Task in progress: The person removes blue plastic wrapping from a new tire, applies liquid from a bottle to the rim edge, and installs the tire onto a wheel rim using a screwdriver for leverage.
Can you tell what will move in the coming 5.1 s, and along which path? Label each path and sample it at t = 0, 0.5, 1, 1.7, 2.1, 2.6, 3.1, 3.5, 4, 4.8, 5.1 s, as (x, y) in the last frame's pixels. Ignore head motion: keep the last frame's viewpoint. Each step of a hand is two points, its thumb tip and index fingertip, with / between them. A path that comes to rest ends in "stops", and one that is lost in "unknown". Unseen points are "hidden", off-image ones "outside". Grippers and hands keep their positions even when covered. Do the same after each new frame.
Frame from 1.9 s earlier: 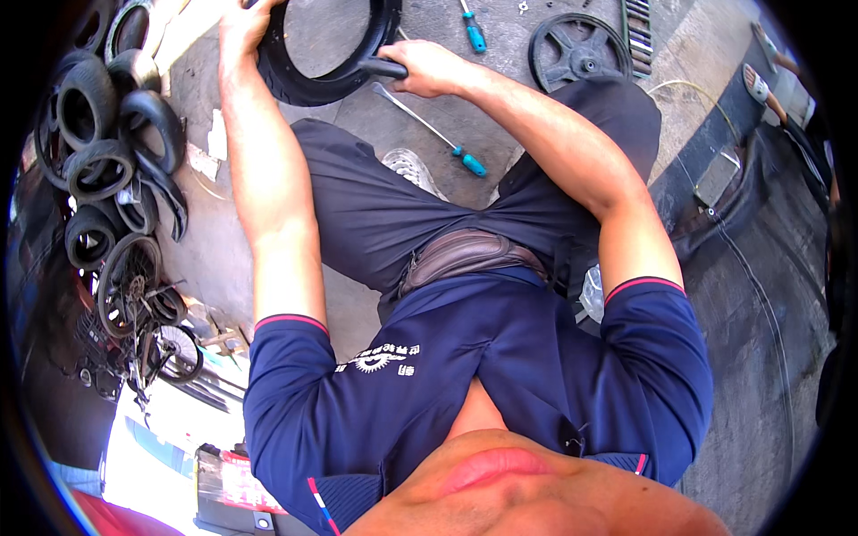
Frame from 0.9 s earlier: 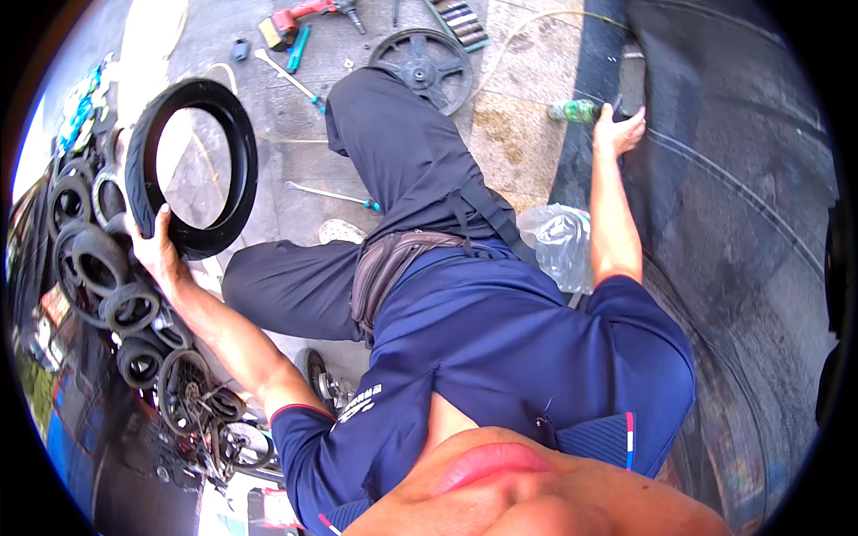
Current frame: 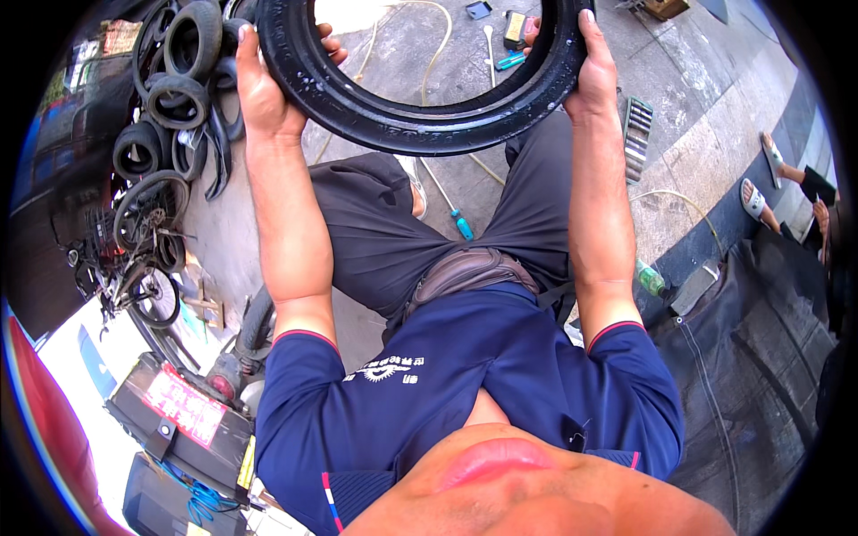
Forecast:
black rubber tire: (422, 47) (389, 55) (387, 58) (385, 89) (392, 87) (404, 72) (400, 45) (393, 38) (399, 94) (406, 96) (396, 103)
black five-spoke wheel rim: (591, 157) (591, 157) (591, 157) (591, 157) (591, 157) (591, 157) (591, 157) (591, 157) (585, 158) (574, 160) (569, 164)
left hand: (235, 41)/(314, 14) (233, 67)/(270, 53) (241, 64)/(269, 56) (240, 70)/(268, 59) (244, 57)/(273, 48) (242, 51)/(280, 39) (215, 70)/(252, 37) (320, 35)/(273, 23) (375, 87)/(345, 49) (372, 105)/(357, 57) (365, 106)/(344, 63)
right hand: (583, 8)/(548, 8) (531, 21)/(511, 21) (534, 24)/(503, 30) (537, 23)/(494, 32) (559, 25)/(514, 30) (550, 39)/(521, 31) (555, 23)/(517, 17) (511, 47)/(522, 40) (573, 190)/(582, 186) (605, 153)/(610, 143) (598, 150)/(606, 145)

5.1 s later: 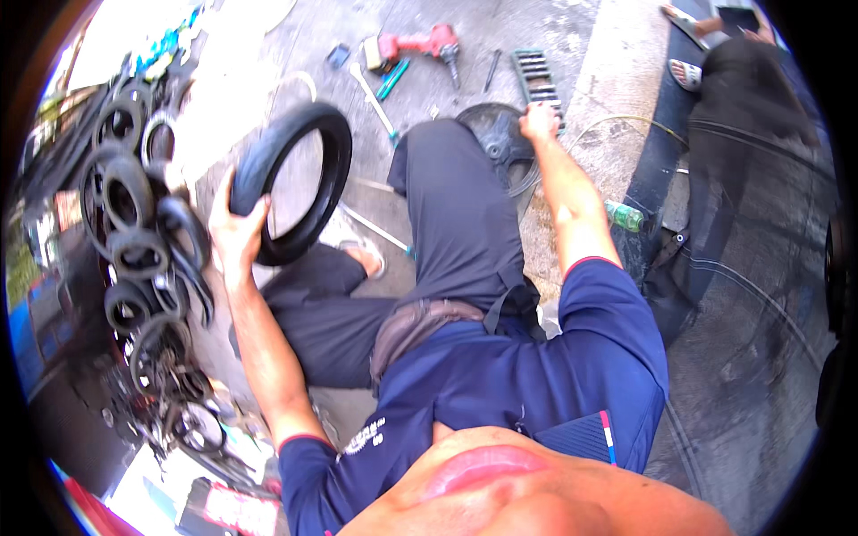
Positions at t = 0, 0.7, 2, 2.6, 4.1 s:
black rubber tire: (291, 182) (293, 155) (340, 180) (338, 173) (435, 157)
black five-spoke wheel rim: (500, 149) (522, 143) (499, 120) (495, 116) (448, 116)
left hand: (265, 198)/(232, 170) (222, 162)/(204, 144) (308, 158)/(278, 167) (312, 155)/(277, 154) (414, 148)/(429, 150)
right hand: (524, 120)/(530, 111) (529, 153)/(540, 114) (496, 145)/(528, 111) (484, 136)/(503, 113) (460, 111)/(457, 93)

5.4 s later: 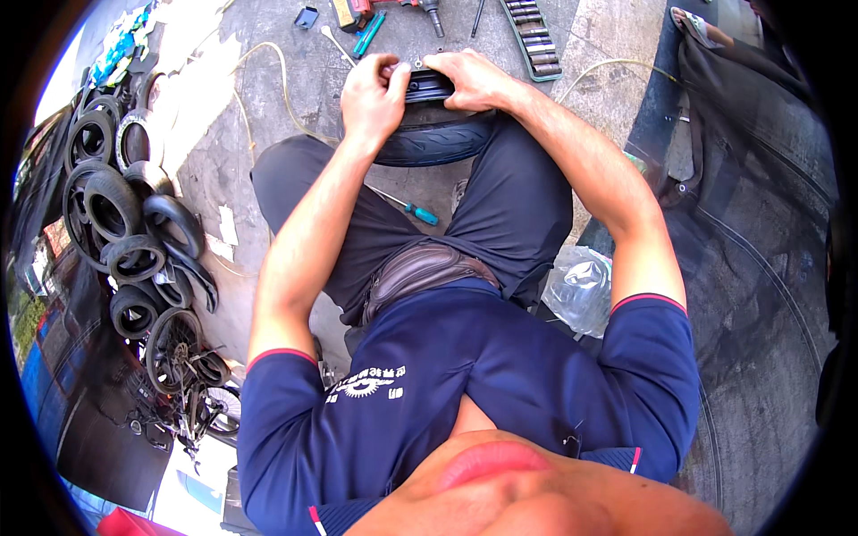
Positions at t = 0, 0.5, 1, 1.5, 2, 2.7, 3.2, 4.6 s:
black five-spoke wheel rim: (424, 86) (438, 96) (435, 102) (437, 95) (449, 94) (458, 97) (470, 100) hidden
long screwdriver with teal handle: (399, 202) (399, 202) (418, 208) (377, 182) (629, 215) (602, 105) (543, 72) (430, 85)
left hand: (403, 63)/(394, 68) (444, 70)/(420, 80) (450, 70)/(429, 83) (450, 66)/(424, 74) (449, 63)/(424, 73) (457, 65)/(427, 73) (470, 81)/(442, 88) (513, 100)/(495, 104)
right hand: (446, 92)/(430, 66) (432, 196)/(422, 172) (442, 227)/(441, 222) (405, 215)/(402, 207) (748, 282)/(759, 222) (699, 107)/(690, 104) outside (351, 140)/(364, 73)

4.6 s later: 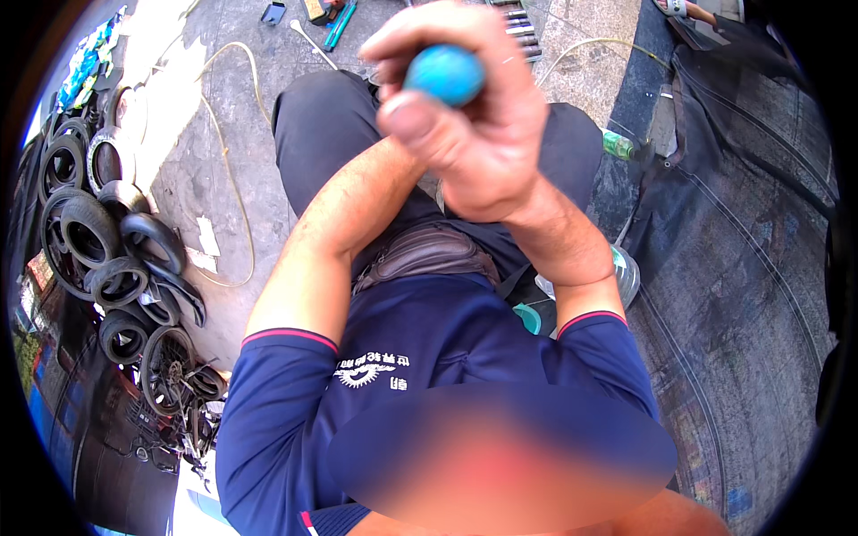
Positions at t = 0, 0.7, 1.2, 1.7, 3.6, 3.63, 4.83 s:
black rubber tire: (424, 121) (424, 121) (424, 121) (426, 107) (383, 58) (382, 62) (453, 100)
black five-spoke wheel rim: hidden (412, 94) (454, 89) (439, 79) (391, 63) (390, 66) (462, 103)
long screwdriver with teal handle: (442, 78) (456, 56) (512, 93) (592, 144) (456, 41) (451, 37) (524, 178)
left hand: (502, 86)/(483, 90) (491, 92)/(476, 91) (435, 107)/(431, 98) (453, 77)/(438, 56) (365, 44)/(344, 18) (368, 44)/(347, 20) (477, 61)/(453, 56)
right hand: (357, 146)/(367, 64) outside (610, 80)/(592, 83) (666, 222)/(656, 199) (496, 1)/outside outside (531, 209)/(541, 195)

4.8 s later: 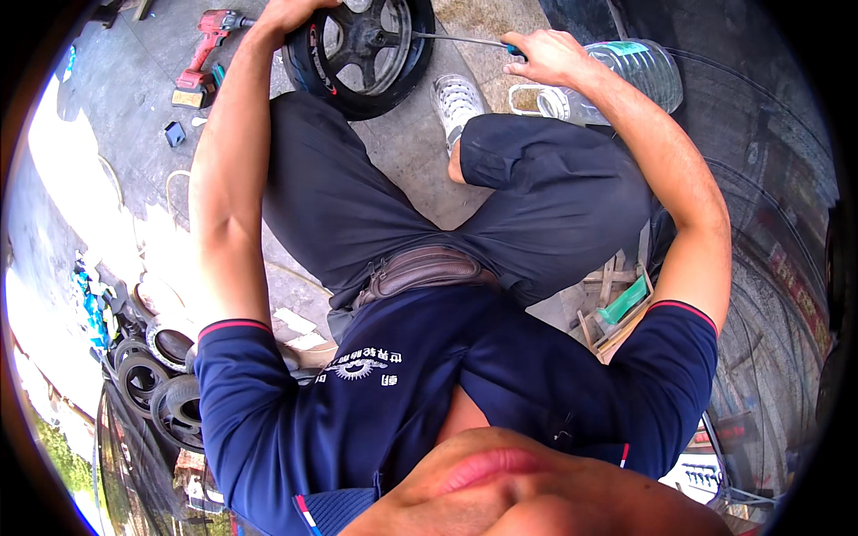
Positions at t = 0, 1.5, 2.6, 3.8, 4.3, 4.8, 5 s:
black rubber tire: (358, 43) (356, 21) (365, 39) (365, 42) (332, 4) (363, 38) (370, 35)
black five-spoke wheel rim: (363, 36) (352, 20) (365, 36) (368, 45) (366, 39) (363, 34) (371, 33)
long screwdriver with teal handle: (483, 42) (481, 40) (389, 41) hidden (196, 133) outside (399, 0)
left hand: outside/(312, 17) (303, 10)/(266, 6) (352, 89)/(303, 103) (357, 94)/(314, 110) (352, 93)/(325, 101) (347, 90)/(316, 108) (353, 87)/(328, 104)
right hand: (516, 60)/(512, 42) (523, 62)/(529, 53) (454, 47)/(451, 40) (294, 25)/(291, 18) (225, 136)/(211, 134) outside outside/(469, 1)

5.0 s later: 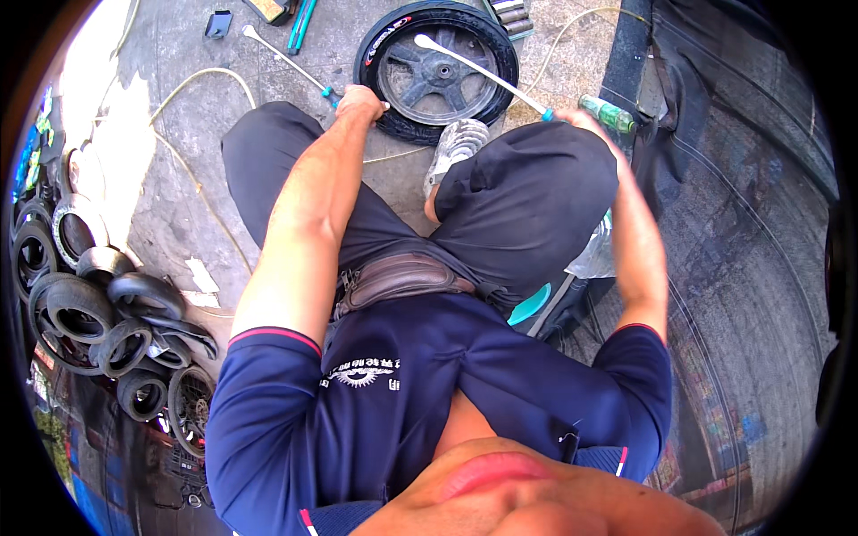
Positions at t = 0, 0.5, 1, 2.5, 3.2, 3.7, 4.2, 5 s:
long screwdriver with teal handle: (493, 78) (452, 77) (453, 34) (450, 121) (533, 79) (563, 92) (599, 111) (448, 120)
left hand: (387, 105)/(354, 102) (377, 104)/(353, 115) (380, 99)/(345, 99) (417, 23)/(393, 32) (416, 24)/(390, 30) (429, 9)/outside outside (450, 1)/outside
right hand: (547, 121)/(540, 122) (491, 115)/(484, 110) (503, 47)/(482, 32) (430, 152)/(426, 158) (563, 119)/(566, 109) outside (629, 143)/(636, 133) (428, 146)/(418, 155)

